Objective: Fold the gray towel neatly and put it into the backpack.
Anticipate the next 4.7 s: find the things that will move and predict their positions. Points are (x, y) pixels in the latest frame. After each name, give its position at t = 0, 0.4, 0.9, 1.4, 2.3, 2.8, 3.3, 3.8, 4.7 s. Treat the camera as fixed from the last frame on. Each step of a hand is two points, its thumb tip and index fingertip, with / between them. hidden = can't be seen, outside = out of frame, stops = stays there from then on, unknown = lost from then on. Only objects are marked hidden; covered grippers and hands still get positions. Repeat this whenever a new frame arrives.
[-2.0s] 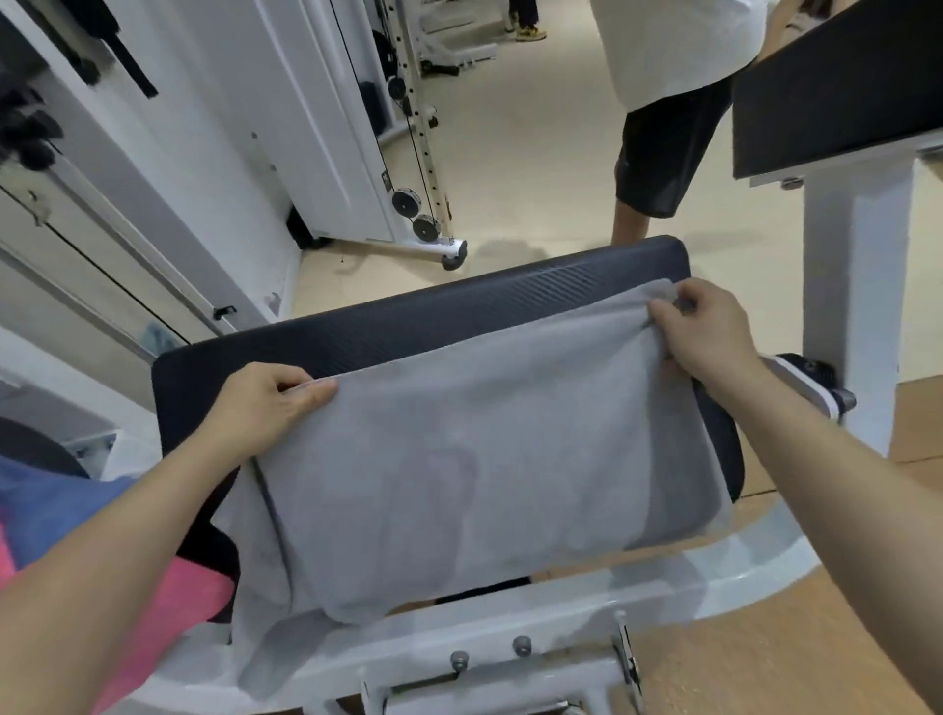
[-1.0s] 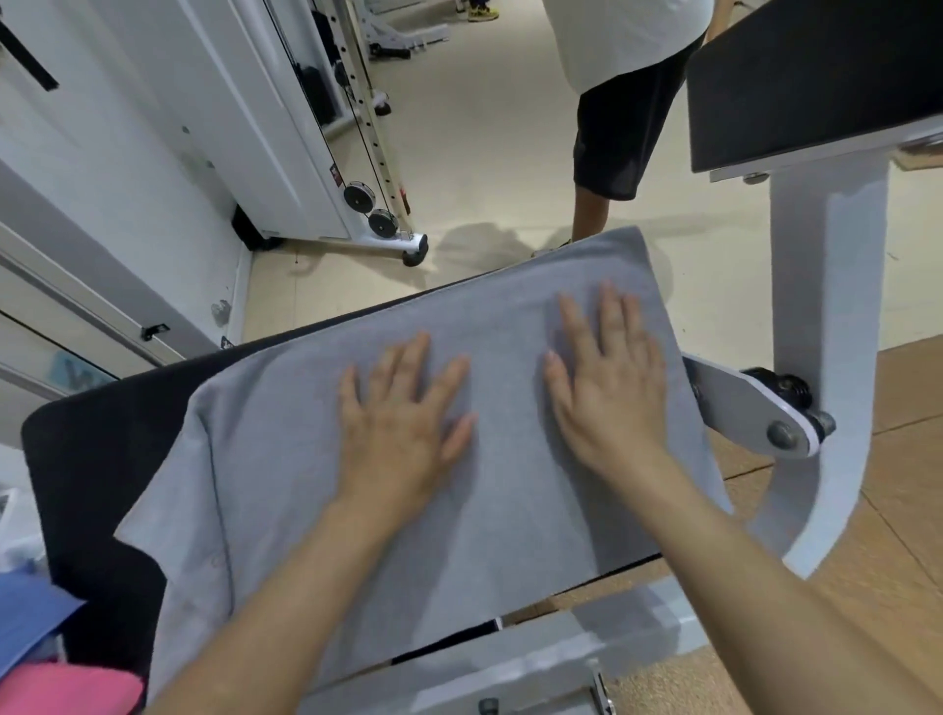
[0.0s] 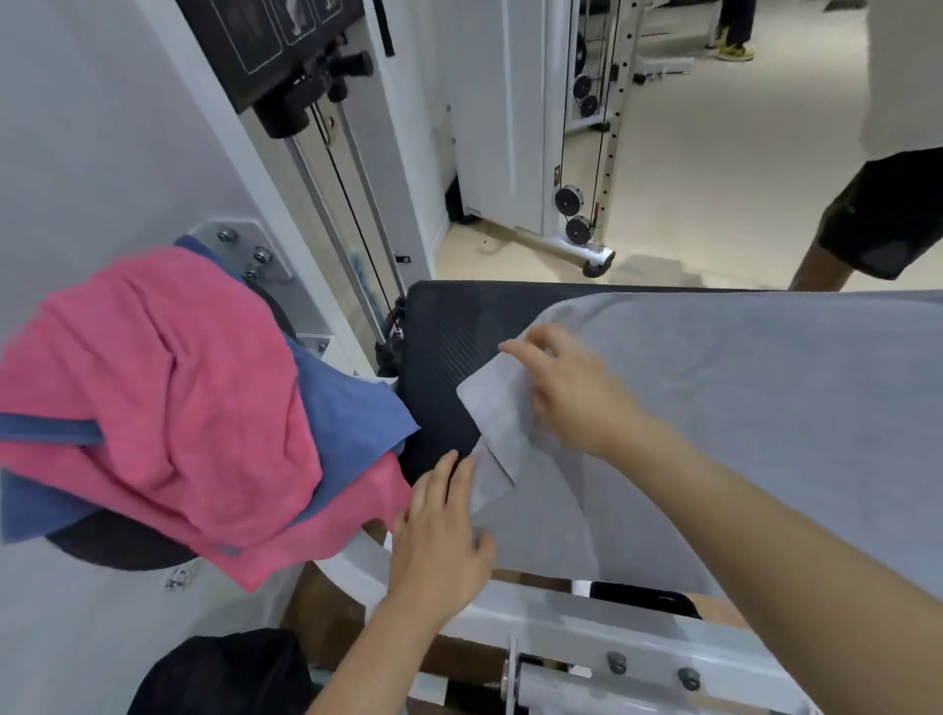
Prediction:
gray towel: (737, 435) (683, 412) (618, 436) (597, 442) (666, 431) (666, 431) (692, 432) (715, 429) (633, 424)
left hand: (483, 521)/(468, 447) (426, 500)/(430, 509) (422, 503)/(425, 480) (425, 490)/(430, 454) (432, 546)/(454, 492) (737, 620)/(776, 608) outside outside (674, 528)/(716, 516)
right hand: (538, 385)/(505, 339) (498, 352)/(498, 359) (456, 318)/(465, 314) (446, 284)/(450, 284) (601, 539)/(586, 515) outside outside outside (772, 272)/(750, 266)

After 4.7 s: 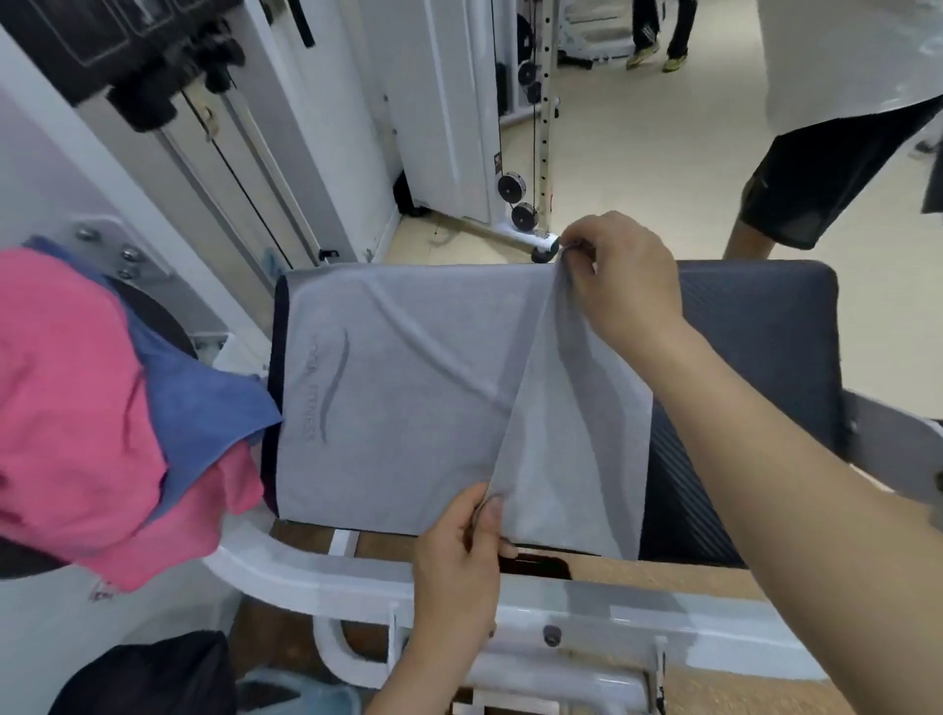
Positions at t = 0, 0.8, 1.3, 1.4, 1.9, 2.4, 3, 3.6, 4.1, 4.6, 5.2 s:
gray towel: (479, 401) (416, 417) (419, 415) (419, 412) (384, 412) (259, 503) (489, 458) (495, 404) (497, 395) stops
left hand: (493, 497)/(517, 482) (276, 503)/(287, 499) (282, 491)/(268, 492) (281, 489)/(272, 496) (259, 502)/(235, 485) outside/(58, 418) (366, 323)/(371, 317) (372, 265)/(370, 258) (366, 296)/(353, 273) (364, 505)/(361, 499) (352, 509)/(355, 489)
right hand: (577, 246)/(563, 242) (290, 269)/(288, 271) (291, 278)/(285, 283) (289, 278)/(287, 284) (321, 244)/(312, 232) (527, 345)/(525, 334) (613, 321)/(608, 332) (613, 255)/(611, 257) (651, 294)/(667, 279) (636, 512)/(643, 516) (643, 522)/(659, 535)

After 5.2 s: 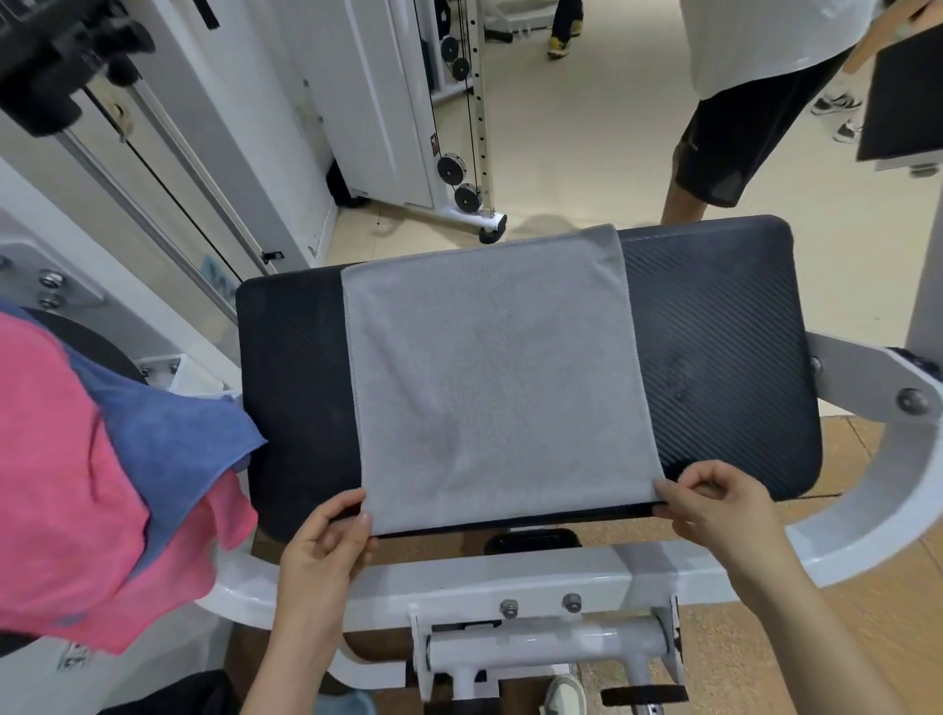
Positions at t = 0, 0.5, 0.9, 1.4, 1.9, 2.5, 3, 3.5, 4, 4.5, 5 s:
gray towel: (501, 380) (495, 376) (494, 377) (495, 369) (496, 427) (492, 396) (484, 389) (488, 388) (490, 390) (494, 393) (410, 243)
left hand: (369, 517)/(368, 497) (380, 533)/(389, 499) (385, 520)/(389, 506) (374, 487)/(379, 472) (374, 542)/(379, 550) (347, 353)/(355, 355) (344, 344)/(348, 351) (352, 344)/(346, 357) (361, 355)/(341, 337) (380, 370)/(375, 365) (279, 327)/(242, 315)
right hand: (657, 481)/(674, 491) (656, 474)/(641, 467) (636, 514)/(637, 466) (605, 507)/(581, 465) (638, 527)/(635, 542) (604, 319)/(597, 323) (594, 308)/(595, 316) (599, 309)/(611, 296) (600, 313)/(603, 312) (608, 320)/(600, 321) (581, 187)/(562, 168)

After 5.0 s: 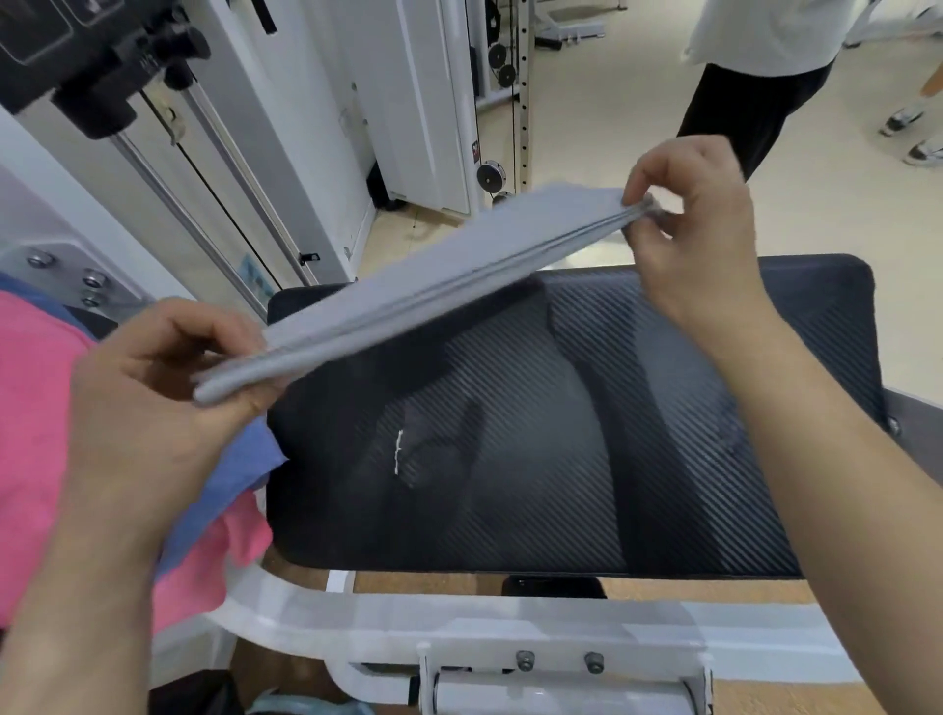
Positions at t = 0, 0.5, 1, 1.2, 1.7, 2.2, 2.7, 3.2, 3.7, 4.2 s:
gray towel: (449, 276) (520, 410) (539, 417) (538, 422) (538, 422) (538, 422) (538, 425) (538, 415) (544, 443) (540, 476)
left hand: (304, 362)/(266, 350) (522, 595)/(558, 544) (596, 555)/(612, 508) (503, 390)/(500, 340) (501, 374)/(493, 321) (497, 563)/(505, 522) (519, 569)/(517, 525) (524, 558)/(527, 528) (517, 639)/(531, 570) (517, 516)/(538, 513)
right hand: (641, 221)/(621, 199) (622, 271)/(595, 273) (622, 283)/(598, 273) (560, 380)/(558, 330) (573, 497)/(586, 437) (600, 579)/(573, 533) (571, 586)/(561, 529) (581, 573)/(566, 540) (578, 595)/(571, 577) (576, 538)/(590, 550)

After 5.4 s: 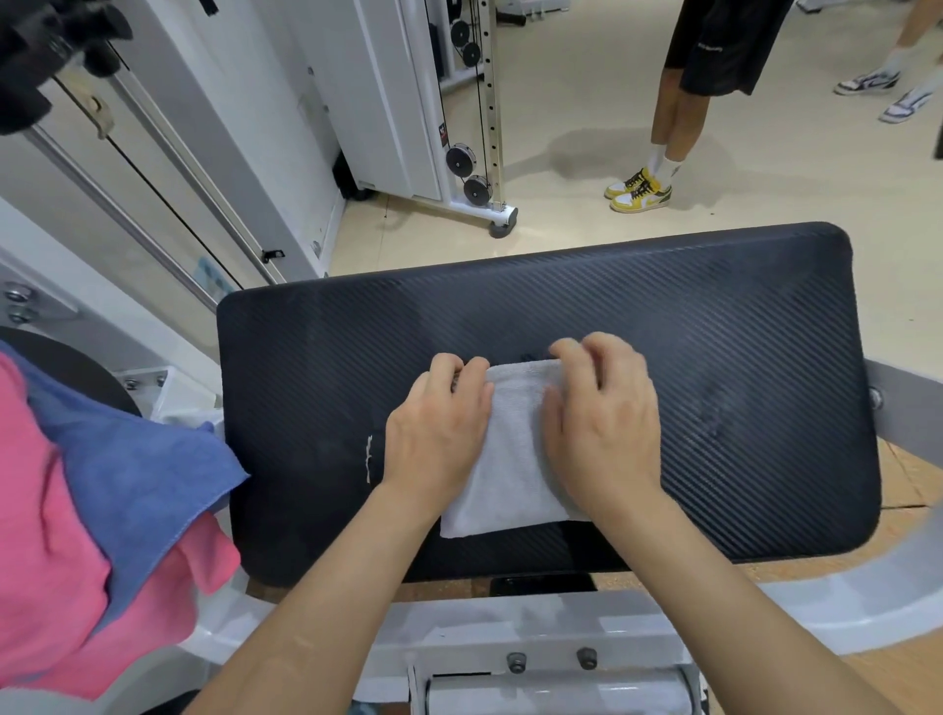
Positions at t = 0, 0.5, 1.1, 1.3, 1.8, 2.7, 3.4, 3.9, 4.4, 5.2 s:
gray towel: (513, 447) (512, 443) (507, 443) (509, 441) (511, 491) (514, 459) (537, 428) (481, 632) outside outside
left hand: (476, 384)/(468, 380) (514, 461)/(508, 396) (499, 542)/(493, 482) (482, 519)/(489, 470) (498, 552)/(501, 525) (514, 494)/(519, 461) (536, 452)/(511, 419) (476, 572)/(441, 512) outside outside
right hand: (555, 382)/(563, 350) (530, 422)/(518, 367) (540, 482)/(526, 428) (545, 529)/(541, 464) (563, 522)/(552, 508) (547, 445)/(585, 424) (544, 462)/(593, 363) (472, 642)/(470, 588) outside outside

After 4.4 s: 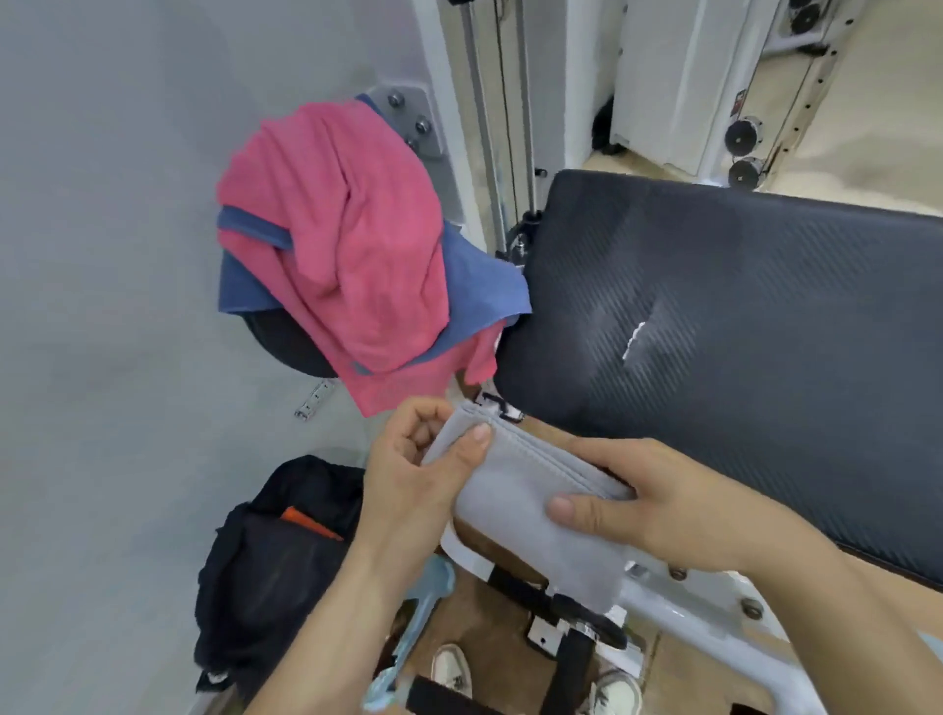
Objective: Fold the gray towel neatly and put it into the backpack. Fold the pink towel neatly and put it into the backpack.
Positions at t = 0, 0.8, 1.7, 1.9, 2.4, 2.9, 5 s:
gray towel: (530, 501) (296, 489) (263, 551) (250, 523) hidden hidden hidden
black backpack: (280, 575) (246, 575) (262, 568) (277, 572) (284, 584) stops
pink towel: (346, 229) (346, 229) (346, 229) (346, 229) (346, 229) (346, 229) (611, 376)
left hand: (495, 432)/(476, 431) (249, 522)/(267, 516) (247, 555)/(242, 560) (272, 540)/(271, 518) (261, 542)/(257, 518) (162, 506)/(169, 495) (302, 320)/(361, 253)
right hand: (541, 495)/(524, 468) (303, 489)/(309, 477) (265, 562)/(265, 551) (276, 527)/(275, 540) (277, 481)/(283, 496) (204, 443)/(188, 407) (771, 157)/(726, 180)

